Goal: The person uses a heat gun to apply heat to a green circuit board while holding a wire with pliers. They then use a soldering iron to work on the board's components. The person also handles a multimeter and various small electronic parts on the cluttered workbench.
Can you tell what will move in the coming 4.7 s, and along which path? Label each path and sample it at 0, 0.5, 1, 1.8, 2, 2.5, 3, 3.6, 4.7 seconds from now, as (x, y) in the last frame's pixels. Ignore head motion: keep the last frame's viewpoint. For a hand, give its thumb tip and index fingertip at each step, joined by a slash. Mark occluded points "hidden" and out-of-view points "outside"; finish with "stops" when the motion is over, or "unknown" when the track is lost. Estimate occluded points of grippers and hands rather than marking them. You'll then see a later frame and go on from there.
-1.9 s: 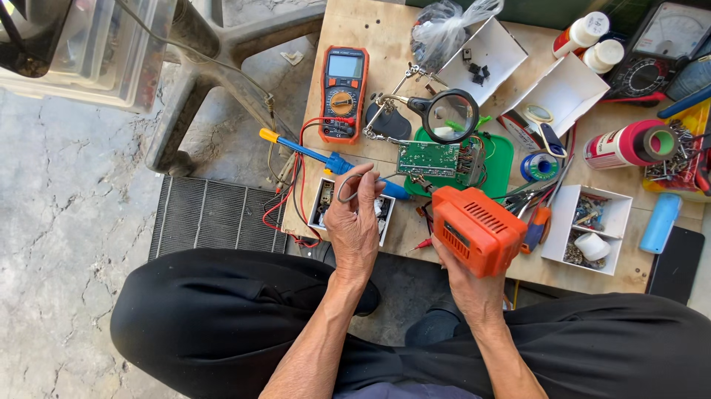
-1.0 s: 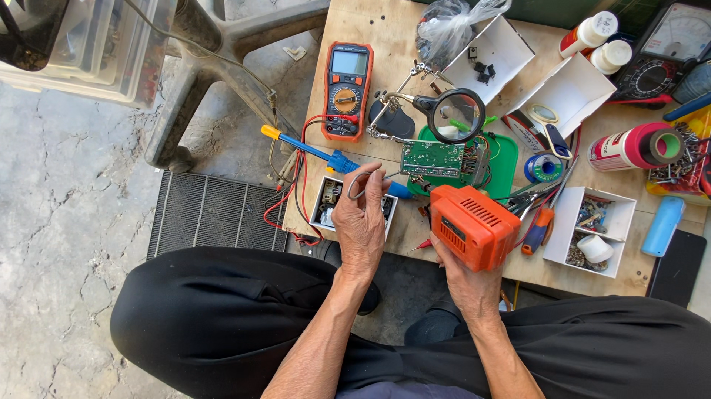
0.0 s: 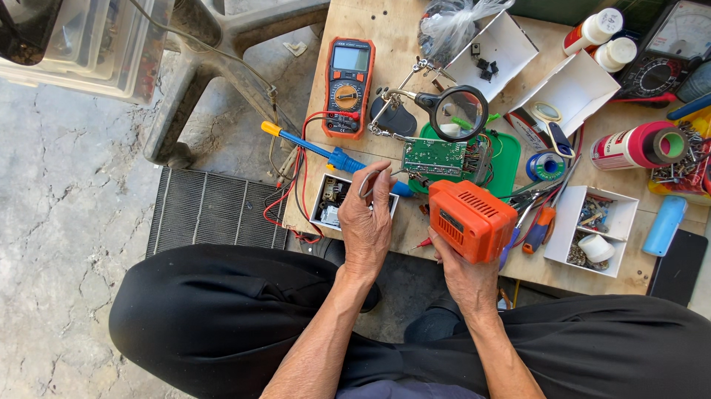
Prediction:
left hand: (385, 175)/(389, 162) (385, 175)/(390, 162) (386, 175)/(392, 162) (398, 174)/(405, 160) (382, 173)/(385, 157) (377, 174)/(380, 160) stops
right hand: (433, 232)/(451, 212) (434, 231)/(452, 210) (435, 229)/(456, 206) (439, 225)/(462, 200) (438, 226)/(461, 202) (431, 232)/(450, 213) (436, 223)/(455, 202) (434, 228)/(449, 213) (437, 230)/(448, 221)

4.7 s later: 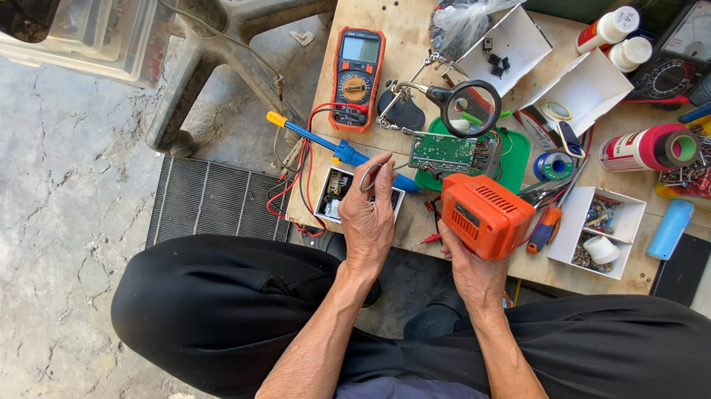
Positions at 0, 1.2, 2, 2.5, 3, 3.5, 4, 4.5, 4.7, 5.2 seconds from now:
orange soldering gun: (485, 214) (480, 213) (481, 213) (483, 213) (484, 213) (483, 213) (494, 218) (504, 222) (508, 225) (504, 221)
looped piece of solder wire: (372, 178) (375, 178) (377, 177) (378, 177) (380, 177) (400, 184) (404, 186) (402, 185) (405, 185) (408, 179)
left hand: (387, 171)/(390, 156) (389, 171)/(393, 155) (390, 170)/(394, 155) (393, 171)/(395, 156) (394, 171)/(397, 156) (410, 176)/(420, 157) (412, 178)/(424, 160) (417, 175)/(423, 168) (427, 173)/(423, 171) (421, 176)/(427, 165)
right hand: (444, 228)/(455, 219) (440, 228)/(452, 216) (441, 228)/(454, 214) (443, 226)/(450, 221) (442, 226)/(450, 221) (443, 226)/(452, 219) (450, 228)/(458, 222) (458, 234)/(465, 228) stops

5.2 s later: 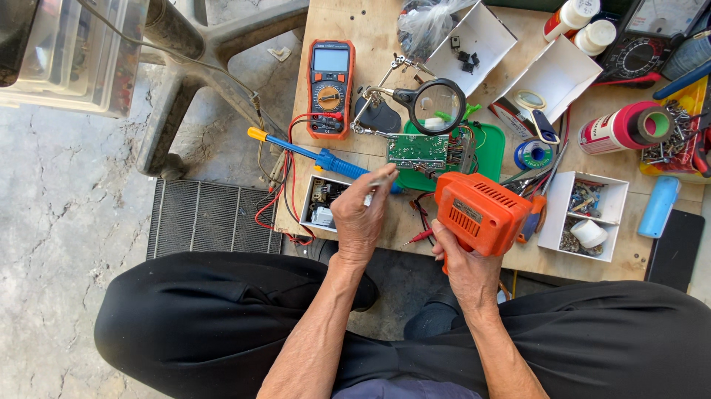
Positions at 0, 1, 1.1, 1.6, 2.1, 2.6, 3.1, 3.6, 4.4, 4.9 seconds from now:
orange soldering gun: (480, 213) (460, 209) (459, 208) (459, 208) (458, 208) (460, 207) stops
looped piece of solder wire: (381, 181) (347, 181) (347, 181) (349, 180) (351, 179) (353, 179) (366, 182) (379, 191) (389, 209) (386, 202)
left hand: (394, 176)/(397, 165) (366, 174)/(364, 165) (367, 173)/(365, 163) (368, 172)/(366, 162) (370, 172)/(370, 161) (372, 171)/(372, 160) (381, 174)/(383, 164) (388, 180)/(387, 172) (390, 192)/(395, 183) (393, 184)/(390, 180)
right hand: (436, 226)/(439, 224) (423, 226)/(428, 224) stops

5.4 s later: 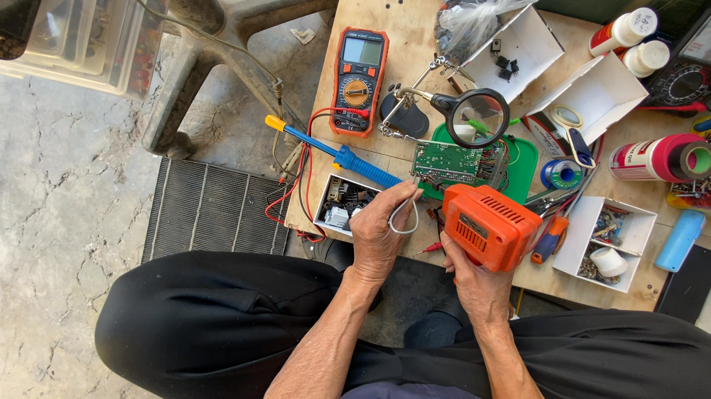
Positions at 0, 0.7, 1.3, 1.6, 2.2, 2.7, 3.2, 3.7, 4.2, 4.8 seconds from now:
orange soldering gun: (489, 225) (488, 226) (486, 226) (487, 226) (484, 229) (482, 229) (506, 240) (519, 242) stops
looped piece of solder wire: (405, 213) (400, 208) (392, 205) (387, 200) (379, 179) (396, 191) (418, 195) (422, 201) (414, 198) (407, 199)
left hand: (417, 195)/(418, 188) (412, 192)/(416, 185) (408, 189)/(410, 181) (404, 187)/(406, 178) (403, 176)/(404, 165) (411, 183)/(418, 173) (433, 185)/(421, 183) (419, 192)/(432, 176) (426, 188)/(427, 180) (421, 188)/(422, 179)
right hand: (445, 240)/(454, 234) (444, 240)/(456, 231) (442, 237)/(460, 220) (442, 238)/(458, 222) (445, 236)/(476, 212) (461, 238)/(485, 214) (458, 247)/(536, 217) (468, 247)/(512, 219) (469, 251)/(552, 222) (466, 249)/(535, 224)

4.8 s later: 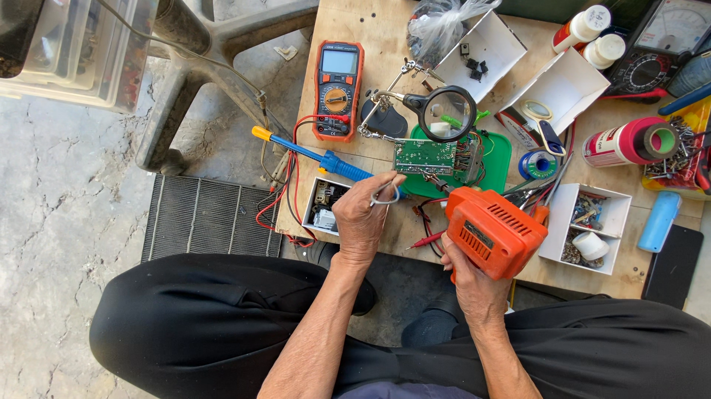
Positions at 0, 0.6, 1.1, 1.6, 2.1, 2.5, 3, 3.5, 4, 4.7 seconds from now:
orange soldering gun: (492, 229) (478, 225) (471, 223) (465, 219) (464, 218) (463, 217) (466, 218) (481, 223) (490, 225) (493, 232)
looped piece of solder wire: (386, 194) (352, 189) (354, 190) (355, 189) (356, 189) (362, 188) (376, 196) (389, 198) (399, 193) (385, 195)
left hand: (398, 183)/(398, 174) (372, 182)/(372, 167) (373, 182)/(375, 169) (375, 180)/(376, 168) (375, 179)/(376, 166) (379, 179)/(380, 167) (385, 185)/(388, 175) (386, 190)/(396, 169) (406, 180)/(396, 177) (402, 183)/(394, 179)
right hand: (445, 238)/(508, 210) (429, 238)/(441, 229) (428, 235)/(436, 230) (424, 235)/(430, 232) (424, 232)/(430, 232) (423, 231)/(430, 229) (425, 234)/(431, 231) (432, 232)/(464, 210) (443, 232)/(452, 230) (445, 238)/(520, 206)

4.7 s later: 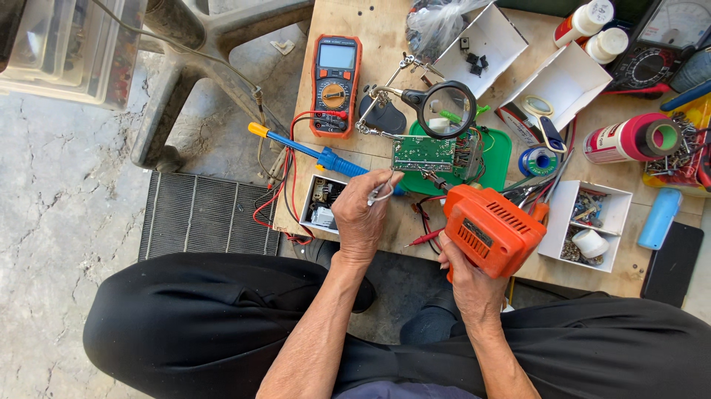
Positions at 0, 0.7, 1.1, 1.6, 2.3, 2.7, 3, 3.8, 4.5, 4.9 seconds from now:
orange soldering gun: (491, 228) (488, 230) (481, 224) stops
looped piece of solder wire: (382, 192) (336, 164) (358, 159) (371, 162) (363, 156) (337, 152) (332, 158) (356, 170) (383, 207) (363, 198)
left hand: (399, 179)/(391, 175) (356, 167)/(360, 163) (376, 172)/(381, 163) (386, 171)/(390, 163) (378, 163)/(388, 163) (361, 162)/(370, 155) (358, 159)/(364, 149) (378, 171)/(382, 158) (390, 187)/(399, 180) (383, 181)/(384, 168)
right hand: (443, 235)/(518, 203) (439, 236)/(507, 217) (434, 232)/(438, 233) (429, 229)/(436, 234) (429, 229)/(436, 232) (429, 235)/(434, 238) stops

